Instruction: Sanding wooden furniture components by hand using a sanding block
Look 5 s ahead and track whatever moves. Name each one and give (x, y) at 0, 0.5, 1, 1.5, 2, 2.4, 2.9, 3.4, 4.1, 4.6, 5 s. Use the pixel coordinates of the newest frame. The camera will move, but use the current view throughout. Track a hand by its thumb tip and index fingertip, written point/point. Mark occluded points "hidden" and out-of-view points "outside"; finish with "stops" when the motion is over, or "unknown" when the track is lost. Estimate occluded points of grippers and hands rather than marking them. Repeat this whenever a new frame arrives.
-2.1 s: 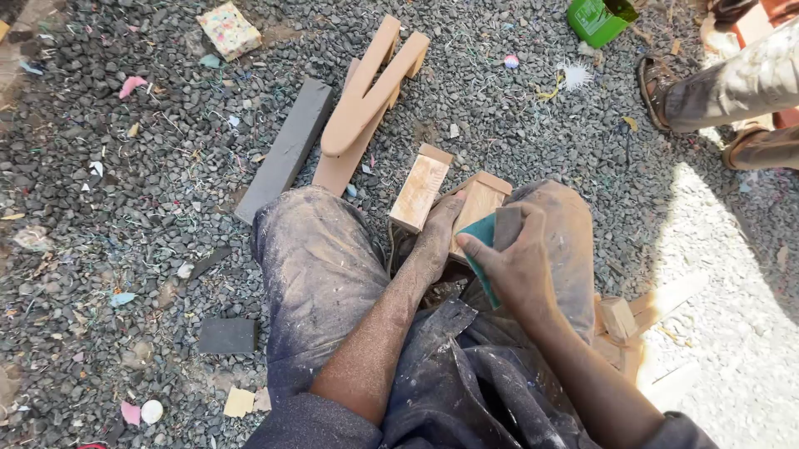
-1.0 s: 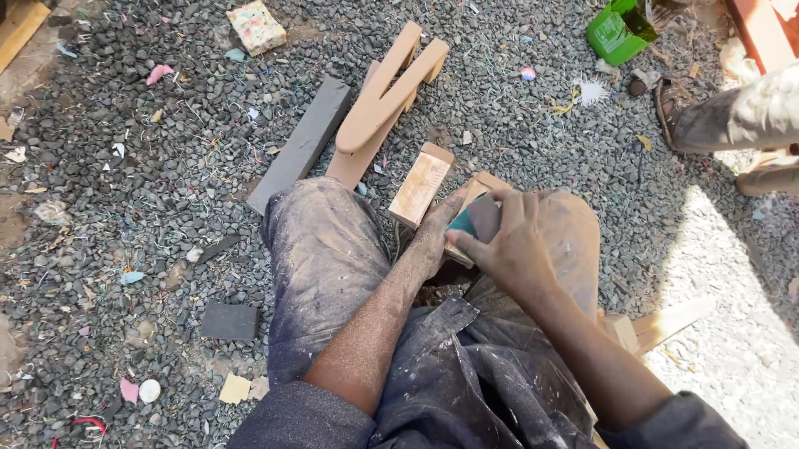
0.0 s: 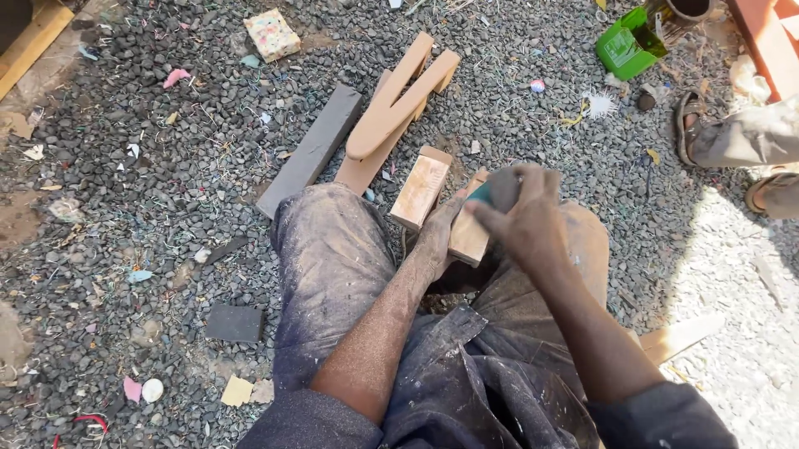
forked wooden furniture component with block ends: (468, 229) (459, 199) (462, 200) (463, 225) (463, 222) (463, 186) (461, 228) (462, 228) (461, 233) (467, 200) (477, 197)
folded teal-backed sandpaper: (497, 191) (468, 209) (471, 212) (488, 191) (491, 182) (461, 211) (479, 189) (486, 183) (480, 201) (483, 205) (482, 231)
left hand: (459, 193)/(466, 195) (438, 200)/(457, 197) (431, 181)/(453, 200) (457, 184)/(468, 189) (451, 189)/(462, 196) (458, 200)/(463, 183) (454, 185)/(466, 197) (452, 188)/(470, 186) (453, 190)/(469, 203) (457, 183)/(479, 197) (463, 193)/(468, 191)
right hand: (464, 211)/(508, 175) (448, 230)/(480, 189) (455, 235)/(488, 190) (462, 214)/(496, 174) (467, 200)/(504, 161) (443, 237)/(470, 191) (460, 213)/(494, 167) (464, 202)/(500, 165) (469, 226)/(493, 179) (465, 221)/(500, 177) (462, 239)/(497, 205)

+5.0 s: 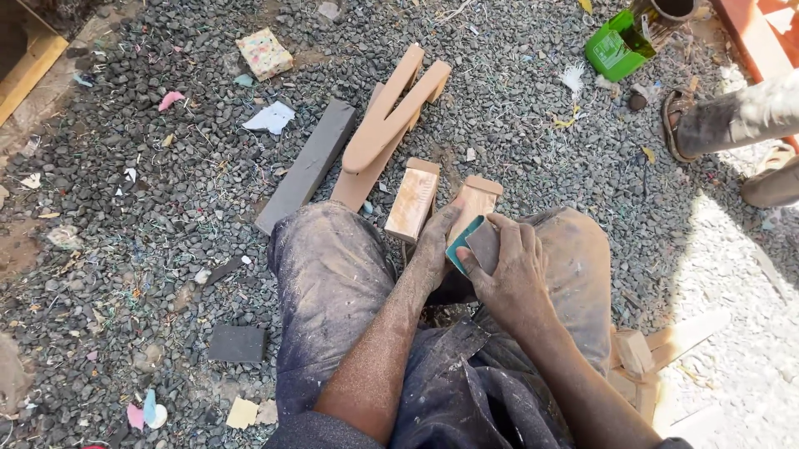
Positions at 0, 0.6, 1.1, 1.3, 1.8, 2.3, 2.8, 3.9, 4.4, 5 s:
forked wooden furniture component with block ends: (471, 208) (462, 214) (457, 212) (459, 212) (457, 211) (455, 213) stops
folded teal-backed sandpaper: (476, 244) (477, 250) (484, 269) (489, 264) (477, 256) (481, 242) (486, 214) (483, 207) (490, 202) (486, 210)
left hand: (456, 206)/(463, 203) (453, 206)/(457, 202) (448, 201)/(460, 203) (448, 202)/(459, 204) (450, 199)/(454, 200) (445, 201)/(450, 199) (446, 203)/(451, 201) (441, 202)/(443, 201) stops
right hand: (456, 254)/(490, 217) (461, 250)/(481, 237) (487, 241)/(473, 249) (510, 231)/(491, 235) (496, 229)/(474, 223) (477, 224)/(473, 217) (474, 213)/(478, 208) (473, 206)/(478, 203) (483, 198)/(488, 198) (477, 208)/(481, 207)

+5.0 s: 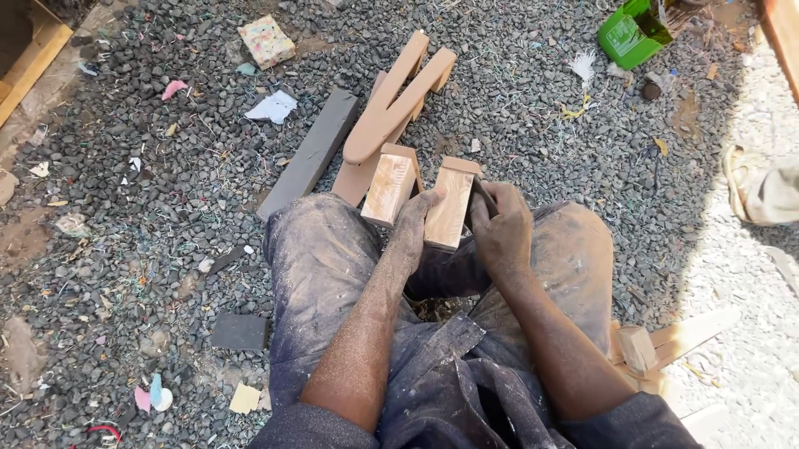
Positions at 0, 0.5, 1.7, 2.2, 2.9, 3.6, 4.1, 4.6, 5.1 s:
forked wooden furniture component with block ends: (449, 205) (452, 205) (451, 202) (453, 200) (450, 202) (443, 190) (473, 201) (481, 197) (500, 219)
folded teal-backed sandpaper: (484, 198) (481, 229) (476, 198) (480, 185) (484, 216) (487, 247) (517, 233) (509, 219) (538, 197)
left hand: (440, 192)/(442, 195) (440, 191)/(444, 193) (444, 189)/(447, 183) (444, 185)/(446, 183) (441, 185)/(442, 183) (417, 171)/(448, 176) (450, 182)/(462, 183) (462, 191)/(474, 189) (486, 199)/(500, 207)
right hand: (475, 196)/(479, 195) (466, 212)/(472, 203) (471, 192)/(447, 213) (470, 174)/(447, 188) (463, 175)/(445, 184) (505, 208)/(474, 214) (552, 194)/(510, 203) (485, 208)/(520, 198) (507, 192)/(558, 177)

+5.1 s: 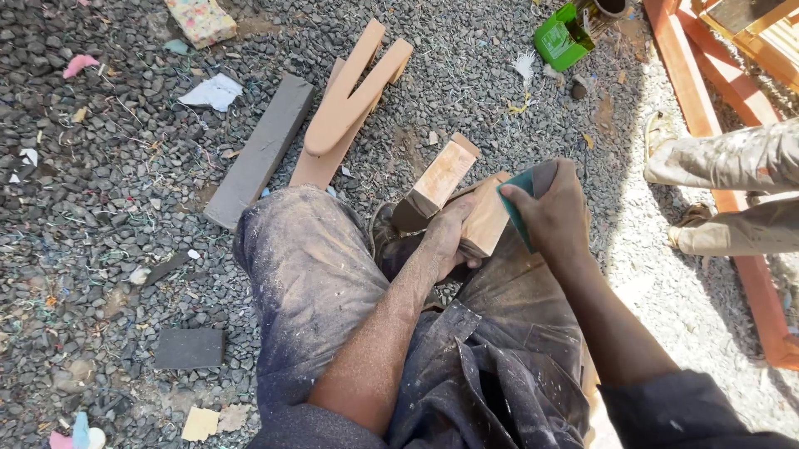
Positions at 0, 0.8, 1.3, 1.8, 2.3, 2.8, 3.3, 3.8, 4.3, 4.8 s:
forked wooden furniture component with block ends: (483, 215) (495, 220) (494, 224) (491, 221) (495, 224) (494, 233) (494, 236) (494, 233) (499, 220) (500, 217)
folded teal-backed sandpaper: (527, 193) (507, 247) (508, 246) (506, 242) (519, 227) (507, 214) (509, 217) (526, 216) (528, 236) (525, 234)
left hand: (470, 194)/(481, 203) (480, 208)/(496, 224) (478, 202)/(492, 229) (478, 201)/(491, 228) (481, 206)/(492, 227) (485, 204)/(494, 228) (484, 207)/(496, 229) (488, 204)/(501, 227) (500, 208)/(504, 228) (494, 198)/(502, 223)
right hand: (499, 188)/(544, 174) (503, 258)/(503, 226) (502, 258)/(499, 230) (503, 255)/(497, 224) (544, 253)/(516, 203) (527, 235)/(493, 207) (534, 228)/(498, 206) (521, 239)/(521, 195) (501, 244)/(530, 196) (498, 236)/(539, 200)

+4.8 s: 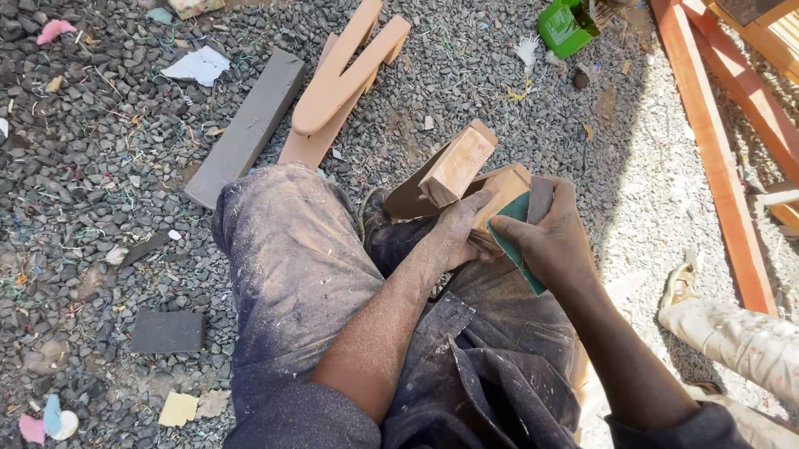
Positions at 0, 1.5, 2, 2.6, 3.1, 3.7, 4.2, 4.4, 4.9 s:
forked wooden furniture component with block ends: (494, 200) (500, 194) (496, 201) (491, 211) (493, 190) (491, 191) (488, 193) (481, 212) (493, 192)
folded teal-backed sandpaper: (521, 217) (513, 227) (515, 233) (529, 211) (529, 190) (530, 190) (507, 223) (523, 202) (515, 215)
left hand: (489, 179)/(497, 206) (492, 187)/(508, 208) (485, 184)/(501, 205) (489, 189)/(495, 209) (491, 191)/(486, 169) (461, 162)/(482, 169) (483, 179)/(480, 191) (480, 186)/(480, 199) (489, 175)/(490, 202)
right hand: (493, 218)/(537, 183) (489, 224)/(527, 191) (485, 232)/(525, 194) (516, 203)/(545, 173) (523, 178)/(548, 162) (523, 176)/(548, 162) (487, 219)/(516, 185) (500, 193)/(543, 167) (485, 211)/(523, 189)

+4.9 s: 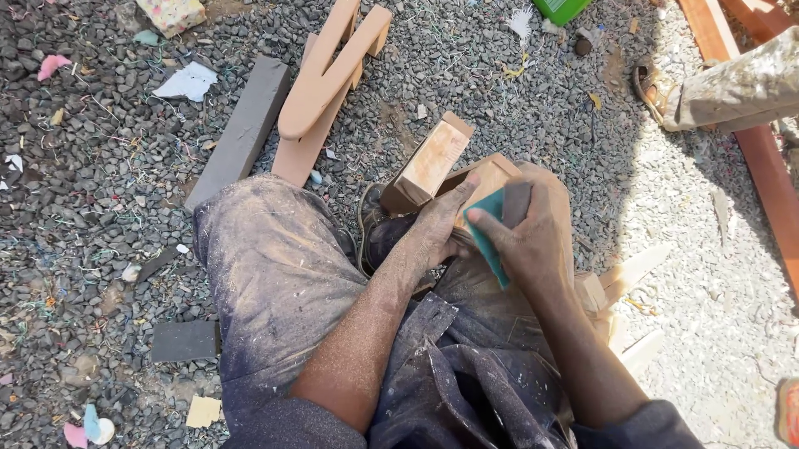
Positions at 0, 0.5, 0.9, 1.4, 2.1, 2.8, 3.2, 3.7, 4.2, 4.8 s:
forked wooden furniture component with block ends: (478, 191) (483, 183) (485, 184) (495, 185) (486, 196) (484, 201) (489, 199) (488, 210) stops
folded teal-backed sandpaper: (497, 215) (491, 215) (488, 210) (481, 215) (505, 226) (520, 209) (509, 231) (540, 239) (514, 252) (492, 272)
left hand: (470, 174)/(478, 200) (475, 175)/(480, 207) (473, 174)/(488, 202) (475, 178)/(487, 200) (473, 181)/(480, 209) (482, 182)/(484, 213) (478, 184)/(481, 194) (484, 188)/(483, 201) (484, 192)/(482, 203) (481, 180)/(486, 205)
right hand: (463, 213)/(506, 186) (460, 227)/(500, 184) (465, 221)/(493, 176) (472, 241)/(487, 196) (496, 247)/(512, 201) (486, 202)/(532, 191) (493, 220)/(531, 208) (535, 235)/(534, 238) (500, 234)/(522, 209) (476, 238)/(513, 227)

